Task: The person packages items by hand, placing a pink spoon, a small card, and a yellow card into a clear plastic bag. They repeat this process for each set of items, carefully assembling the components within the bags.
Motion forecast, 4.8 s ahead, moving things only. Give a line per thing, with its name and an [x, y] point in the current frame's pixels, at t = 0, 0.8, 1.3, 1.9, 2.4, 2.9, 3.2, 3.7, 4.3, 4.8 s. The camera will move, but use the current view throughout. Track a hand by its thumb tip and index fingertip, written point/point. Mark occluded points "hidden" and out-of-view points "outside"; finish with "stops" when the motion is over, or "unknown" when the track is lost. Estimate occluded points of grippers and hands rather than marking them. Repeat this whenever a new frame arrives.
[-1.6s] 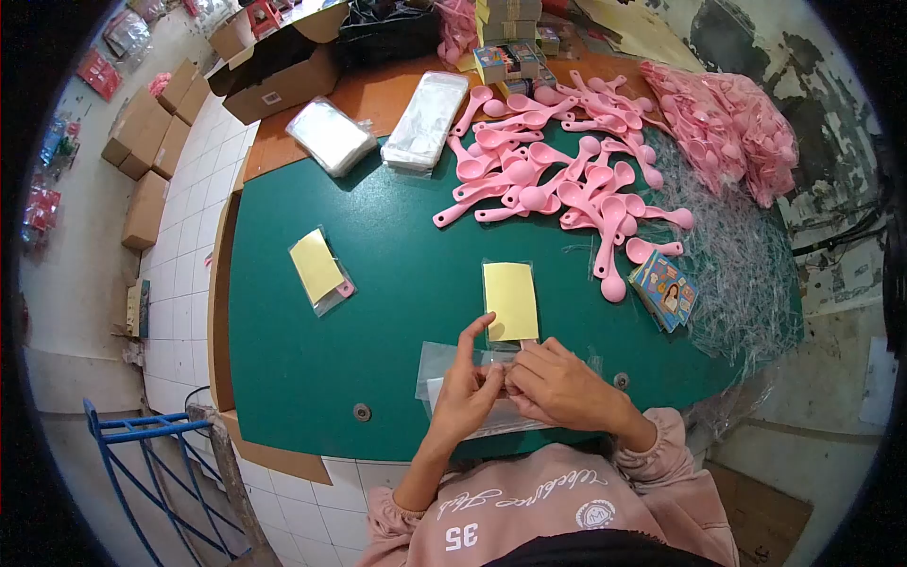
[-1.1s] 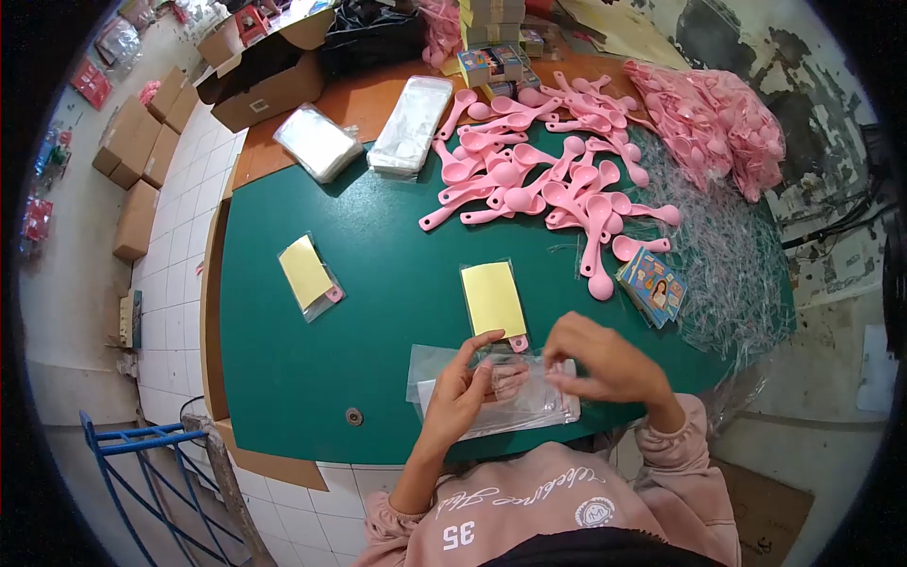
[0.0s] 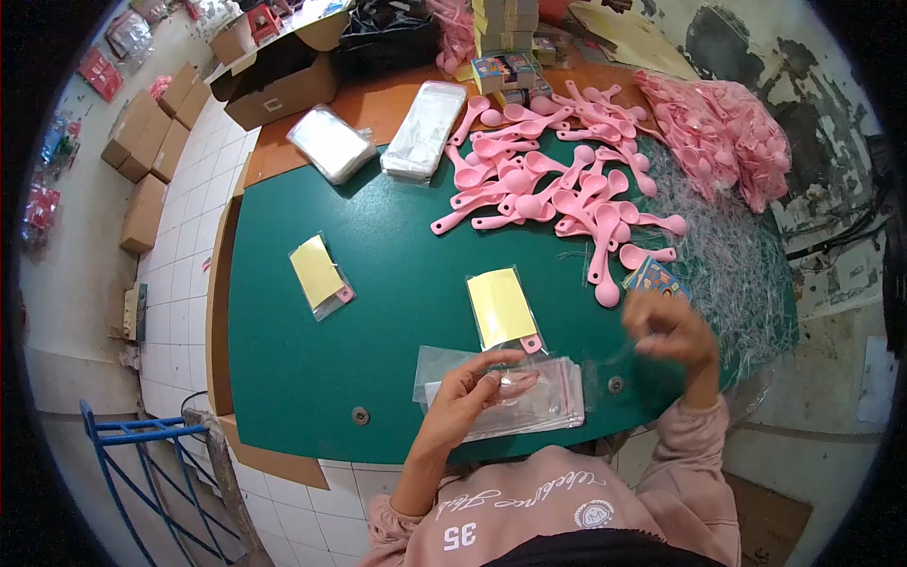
bagged spoon and yellow card: [503, 312] [509, 313] [507, 314] [492, 306] [321, 247] stops
pink plastic spoon: [602, 242] [602, 242] [602, 242] [602, 242] [597, 235] [599, 296] [575, 375] [580, 347] [568, 345] [572, 336]
clear plastic bag: hidden hidden hidden hidden [486, 376] [484, 384] [486, 383] [500, 348] [507, 368] [507, 383]
left hand: [497, 374]/[509, 344] [494, 387]/[499, 357] [500, 368]/[493, 364] [477, 353]/[474, 322] [514, 375]/[520, 347] [524, 370]/[518, 355] [520, 362]/[517, 345] [500, 342]/[492, 321] [514, 358]/[508, 323] [520, 370]/[522, 331]
right hand: [635, 353]/[637, 339] [548, 364]/[547, 352] [544, 342]/[551, 337] [559, 323]/[556, 293] [602, 265]/[613, 245] [635, 315]/[636, 296] [605, 361]/[601, 343] [610, 339]/[620, 319] [602, 340]/[611, 317] [608, 323]/[612, 302]

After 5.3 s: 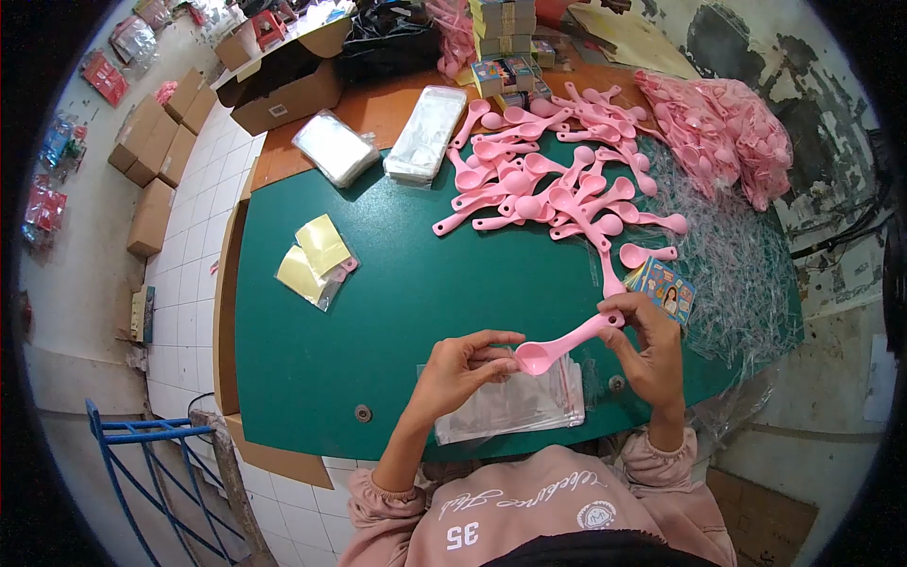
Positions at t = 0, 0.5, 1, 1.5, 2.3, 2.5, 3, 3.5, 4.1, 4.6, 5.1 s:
pink plastic spoon: [567, 342] [557, 346] [571, 329] [566, 335] [543, 336] [512, 369] [477, 362] [498, 361] [506, 371] [512, 367] [525, 347]
clear plastic bag: [507, 383] [504, 386] [509, 385] [504, 381] [518, 361] [515, 354] [504, 327] [524, 336] [536, 351] [520, 347] [526, 333]
picture card with yellow back: [667, 291] [667, 291] [667, 291] [667, 291] [667, 291] [667, 291] [673, 295] [602, 299] [575, 342] [521, 344] [514, 329]
left hand: [514, 364]/[519, 340] [519, 368]/[522, 347] [516, 360]/[521, 341] [518, 358]/[525, 338] [522, 344]/[534, 349] [528, 333]/[546, 343] [496, 299]/[523, 309] [533, 313]/[546, 325] [538, 333]/[539, 344] [520, 356]/[509, 280] [488, 359]/[497, 301]
right hand: [601, 330]/[607, 306] [590, 335]/[594, 314] [609, 315]/[626, 290] [600, 319]/[608, 298] [576, 311]/[586, 291] [580, 342]/[557, 325] [688, 297]/[702, 279] [646, 284]/[641, 273] [605, 319]/[600, 303] [552, 328]/[566, 316] [555, 325]/[566, 319]

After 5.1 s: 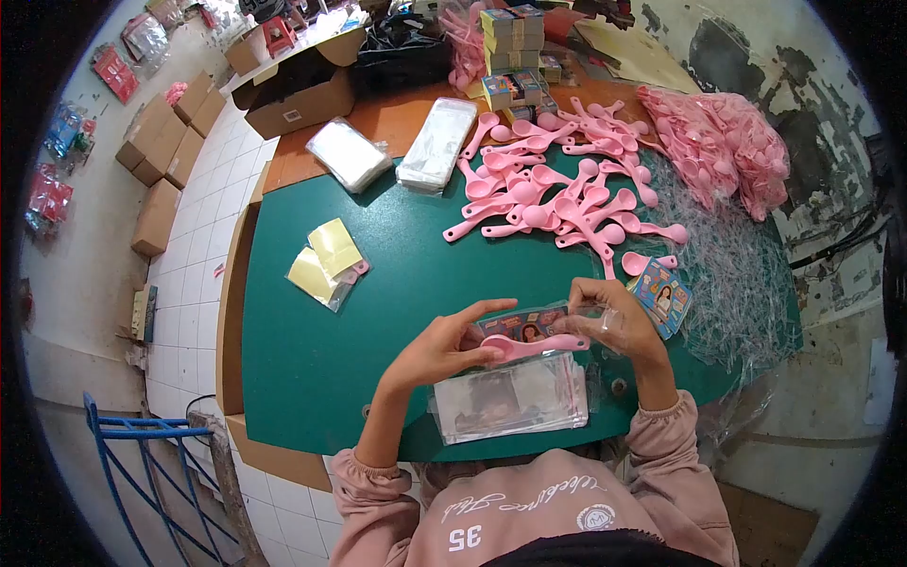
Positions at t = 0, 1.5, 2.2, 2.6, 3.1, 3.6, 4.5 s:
pink plastic spoon: [533, 346] hidden hidden [543, 324] hidden hidden [549, 329]
clear plastic bag: [533, 335] [518, 305] [518, 309] [520, 306] [517, 316] [521, 318] [523, 308]
picture card with yellow back: [524, 326] [518, 295] [516, 299] [517, 298] [516, 312] [520, 311] [521, 304]
left hand: [497, 359]/[505, 303] [505, 364]/[496, 324] [504, 367]/[493, 328] [499, 382]/[491, 347] [505, 377]/[503, 343] [520, 373]/[528, 341] [490, 369]/[497, 341]
right hand: [562, 326]/[572, 321] [530, 375]/[531, 361] [529, 372]/[526, 356] [545, 379]/[539, 368] [527, 392]/[529, 376] [535, 401]/[541, 387] [547, 362]/[548, 350]

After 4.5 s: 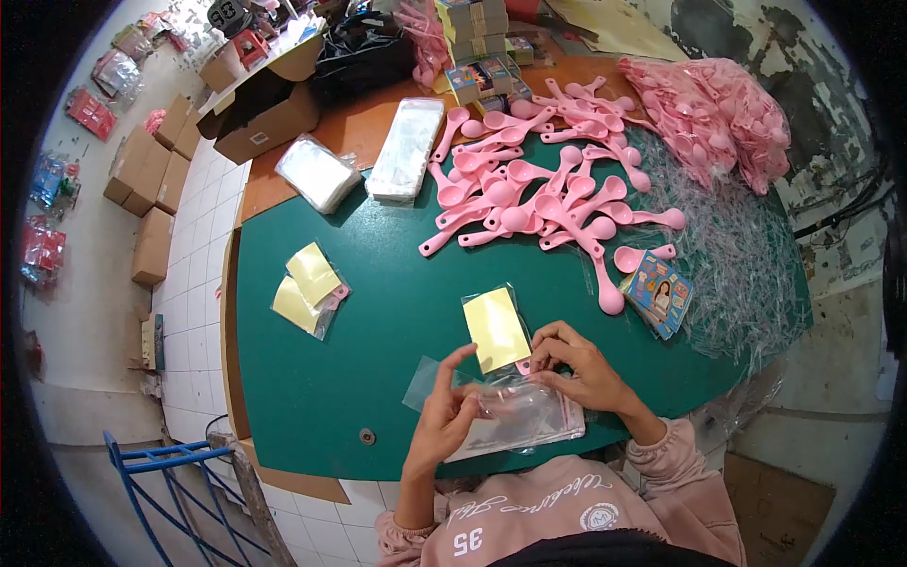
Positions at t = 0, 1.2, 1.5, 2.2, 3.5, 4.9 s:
pink plastic spoon: [522, 363] [486, 348] [326, 254] stops
clear plastic bag: [499, 333] [459, 317] [308, 245] stops
picture card with yellow back: [496, 329] [456, 311] [304, 243] stops
pink plastic spoon: [570, 225] [570, 225] [575, 229] [559, 316] [467, 384] [472, 396]
clear plastic bag: [428, 387] [428, 387] [428, 387] [505, 353] [500, 346] [494, 378]
picture card with yellow back: [660, 293] [660, 293] [660, 293] [660, 293] [657, 290] [560, 362]
left hand: [476, 391]/[481, 361] [454, 362]/[456, 337] [410, 340]/[398, 303] [496, 356]/[486, 334] [497, 337]/[517, 342] [512, 357]/[525, 364]
right hand: [534, 380]/[535, 367] [552, 302]/[556, 277] [597, 246]/[598, 232] [594, 308]/[608, 290] [670, 294]/[681, 274] [589, 346]/[560, 330]

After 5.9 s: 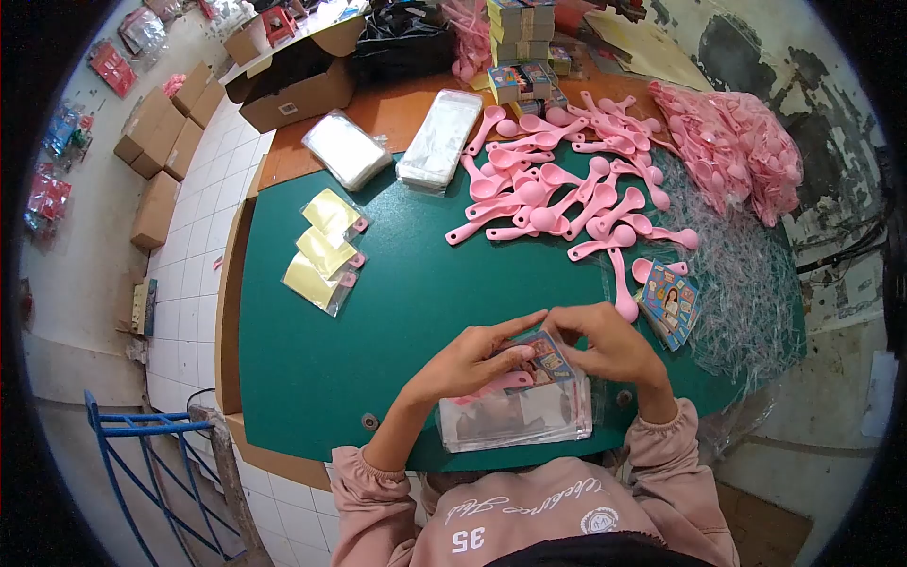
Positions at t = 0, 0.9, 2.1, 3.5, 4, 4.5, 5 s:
pink plastic spoon: [496, 384] [507, 355] [517, 352] [537, 363] [539, 364] [539, 367] [407, 307]
clear plastic bag: [516, 370] [519, 342] [494, 321] [512, 332] [511, 335] [511, 336] [385, 277]
picture card with yellow back: [536, 359] [517, 333] [492, 312] [511, 325] [509, 328] [509, 330] [383, 271]
left hand: [528, 351]/[540, 312] [473, 361]/[478, 290] [485, 390]/[468, 336] [502, 400]/[505, 374] [509, 395]/[504, 389] [502, 382]/[488, 373] [384, 313]/[374, 284]
right hand: [550, 348]/[550, 337] [547, 340]/[556, 331] [500, 407]/[503, 394] [555, 383]/[552, 370] [551, 377]/[552, 370] [550, 360]/[553, 357] [584, 274]/[577, 247]

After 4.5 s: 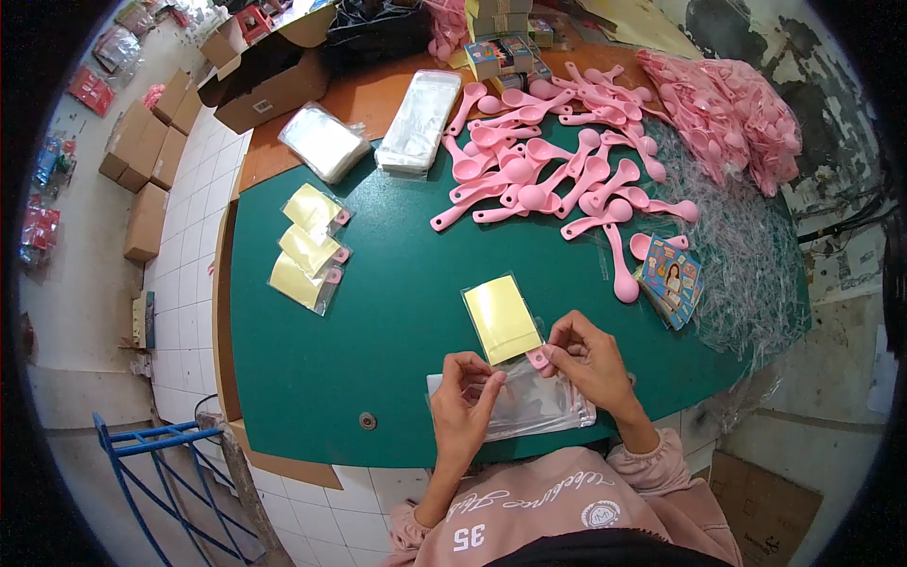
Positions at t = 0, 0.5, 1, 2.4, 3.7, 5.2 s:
bagged spoon and yellow card: [300, 283] [300, 283] [263, 286] hidden hidden hidden
bagged spoon and yellow card: [312, 251] [312, 251] [267, 244] hidden hidden hidden
clear plastic bag: [315, 211] [315, 211] [274, 211] hidden hidden hidden
picture card with yellow back: [312, 208] [312, 208] [271, 210] hidden hidden hidden
pink plastic spoon: [536, 356] [393, 302] [323, 270] hidden hidden hidden
clear plastic bag: [505, 325] [368, 272] [304, 257] hidden hidden hidden
picture card with yellow back: [502, 319] [363, 266] [301, 251] hidden hidden hidden
pink plastic spoon: [597, 221] [600, 221] [606, 211] [581, 293] [566, 262] [471, 327]
clear plastic bag: hidden [511, 400] [511, 400] [521, 387] [514, 323] [497, 302]
left hand: [498, 374]/[483, 364] [370, 310]/[357, 280] [323, 251]/[307, 221] [534, 360]/[537, 346] [512, 301]/[518, 284] [491, 277]/[502, 281]
right hand: [547, 348]/[551, 344] [579, 254]/[570, 226] [592, 237]/[584, 214] [612, 244]/[607, 239] [603, 242]/[618, 239] [689, 278]/[701, 256]

